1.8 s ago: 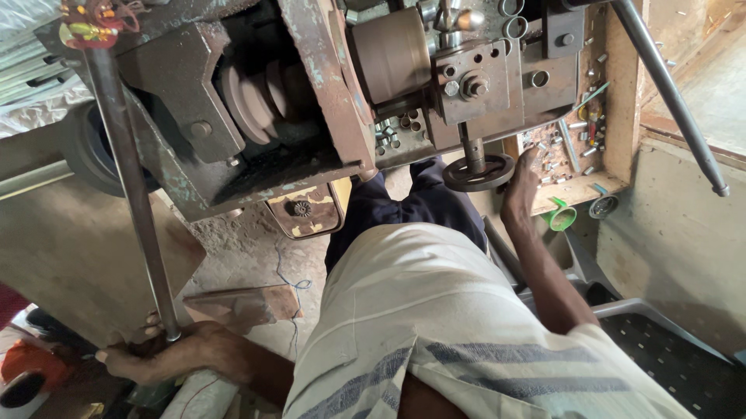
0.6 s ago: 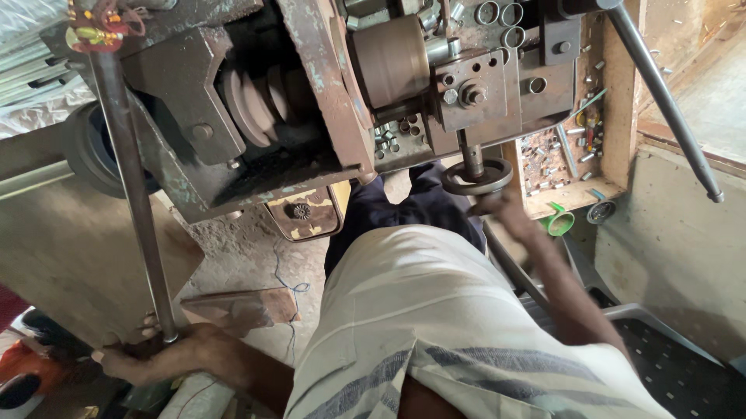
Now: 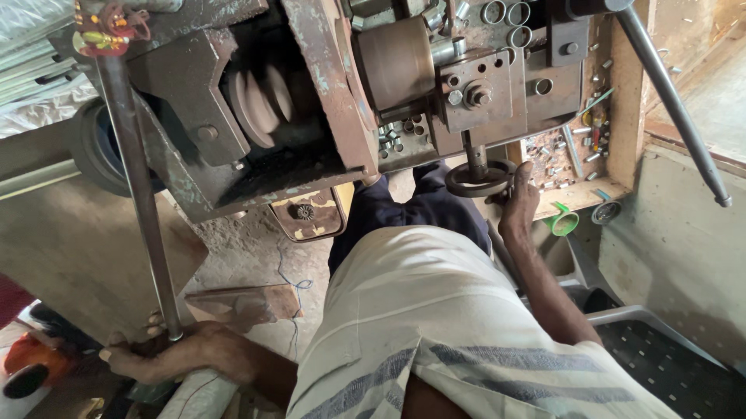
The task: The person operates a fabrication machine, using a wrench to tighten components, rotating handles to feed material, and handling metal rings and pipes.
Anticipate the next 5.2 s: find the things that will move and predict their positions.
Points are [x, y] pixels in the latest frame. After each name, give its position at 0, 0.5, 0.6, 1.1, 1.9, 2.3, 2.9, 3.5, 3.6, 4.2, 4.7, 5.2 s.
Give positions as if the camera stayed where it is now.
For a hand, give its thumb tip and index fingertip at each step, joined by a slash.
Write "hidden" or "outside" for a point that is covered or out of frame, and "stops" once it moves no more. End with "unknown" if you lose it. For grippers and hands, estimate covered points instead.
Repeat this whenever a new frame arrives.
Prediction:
long steel lever: [140, 198] [139, 198] [140, 198] [134, 201] [135, 191] [132, 160] [168, 155] [146, 149] [145, 149] [170, 171] [203, 205] [200, 231]
dark metal handwheel: [479, 179] [481, 177] [480, 177] [476, 178] [463, 180] [455, 217] stops
small metal ring: hidden hidden hidden hidden hidden hidden hidden [527, 112] [518, 131] [480, 188] [456, 247] [458, 248]
left hand: [117, 361]/[117, 332] [119, 360]/[118, 333] [119, 362]/[119, 335] [107, 363]/[110, 335] [146, 338]/[141, 330] [164, 303]/[174, 295] [171, 273]/[185, 270] [151, 264]/[178, 265] [150, 264]/[177, 264] [173, 238]/[182, 226] [209, 204]/[196, 182] [304, 226]/[256, 208]
right hand: [526, 167]/[498, 172] [537, 157]/[508, 181] [537, 157]/[503, 176] [447, 184]/[452, 176] [439, 207]/[430, 199] [506, 127]/[517, 129] [485, 55]/[522, 24] [522, 129]/[537, 77] [520, 152]/[524, 99] [495, 196]/[463, 169] [457, 273]/[466, 219] [451, 260]/[463, 235]

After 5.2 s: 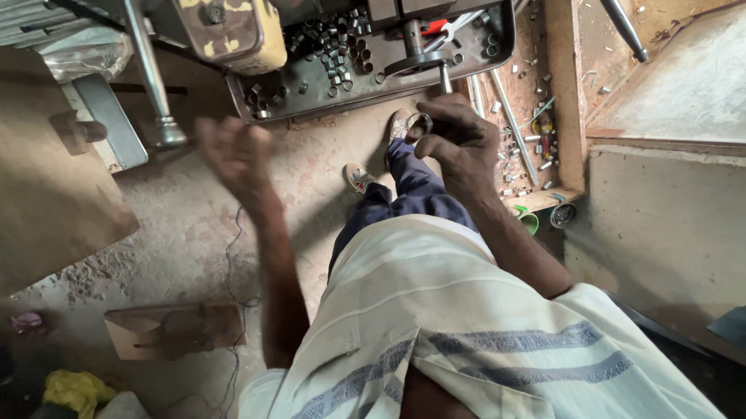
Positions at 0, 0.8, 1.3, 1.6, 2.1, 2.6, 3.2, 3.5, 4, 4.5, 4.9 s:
small metal ring: [418, 125] [392, 137] [308, 178] [303, 207] [301, 157] [400, 66] [420, 49] [433, 54] [435, 55] [437, 59] [436, 79]
orange plastic handle: [434, 27] hidden hidden hidden hidden [508, 74] [501, 64] [486, 63] [481, 58] [483, 63] [484, 86]
left hand: [261, 129]/[209, 112] [398, 145]/[398, 123] [293, 178]/[303, 165] [309, 213]/[291, 192] [294, 163]/[298, 140] [380, 79]/[390, 49] [414, 67]/[409, 28] [428, 70]/[428, 34] [430, 71]/[431, 38] [445, 86]/[436, 40] [446, 96]/[443, 55]
right hand: [414, 142]/[422, 108] [421, 145]/[410, 133] [383, 79]/[383, 67] [374, 65]/[371, 50] [413, 106]/[406, 81] [493, 85]/[521, 67] [498, 89]/[519, 53] [484, 94]/[500, 54] [476, 87]/[487, 53] [481, 91]/[488, 60] [475, 110]/[479, 70]

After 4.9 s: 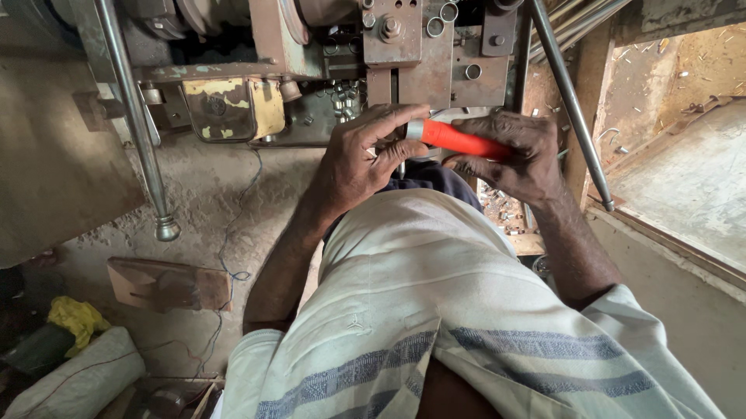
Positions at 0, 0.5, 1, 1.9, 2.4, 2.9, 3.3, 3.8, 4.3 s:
small metal ring: [415, 130] [404, 142] [402, 148] [414, 153] [414, 183] [320, 174] [349, 170] [347, 144] [344, 118]
orange plastic handle: [465, 141] [449, 151] [447, 155] [453, 158] [448, 180] [488, 166] [478, 167] [446, 119] [446, 119]
left hand: [423, 149]/[425, 108] [400, 146]/[415, 121] [407, 158]/[416, 135] [423, 169]/[424, 135] [422, 201]/[415, 173] [330, 182]/[322, 159] [362, 166]/[361, 159] [348, 108]/[351, 109] [353, 113]/[349, 101]
right hand: [455, 162]/[463, 124] [442, 170]/[451, 135] [442, 173]/[448, 140] [449, 168]/[446, 146] [438, 195]/[438, 172] [479, 175]/[498, 148] [472, 151]/[473, 177] [464, 132]/[471, 130] [467, 88]/[470, 65]

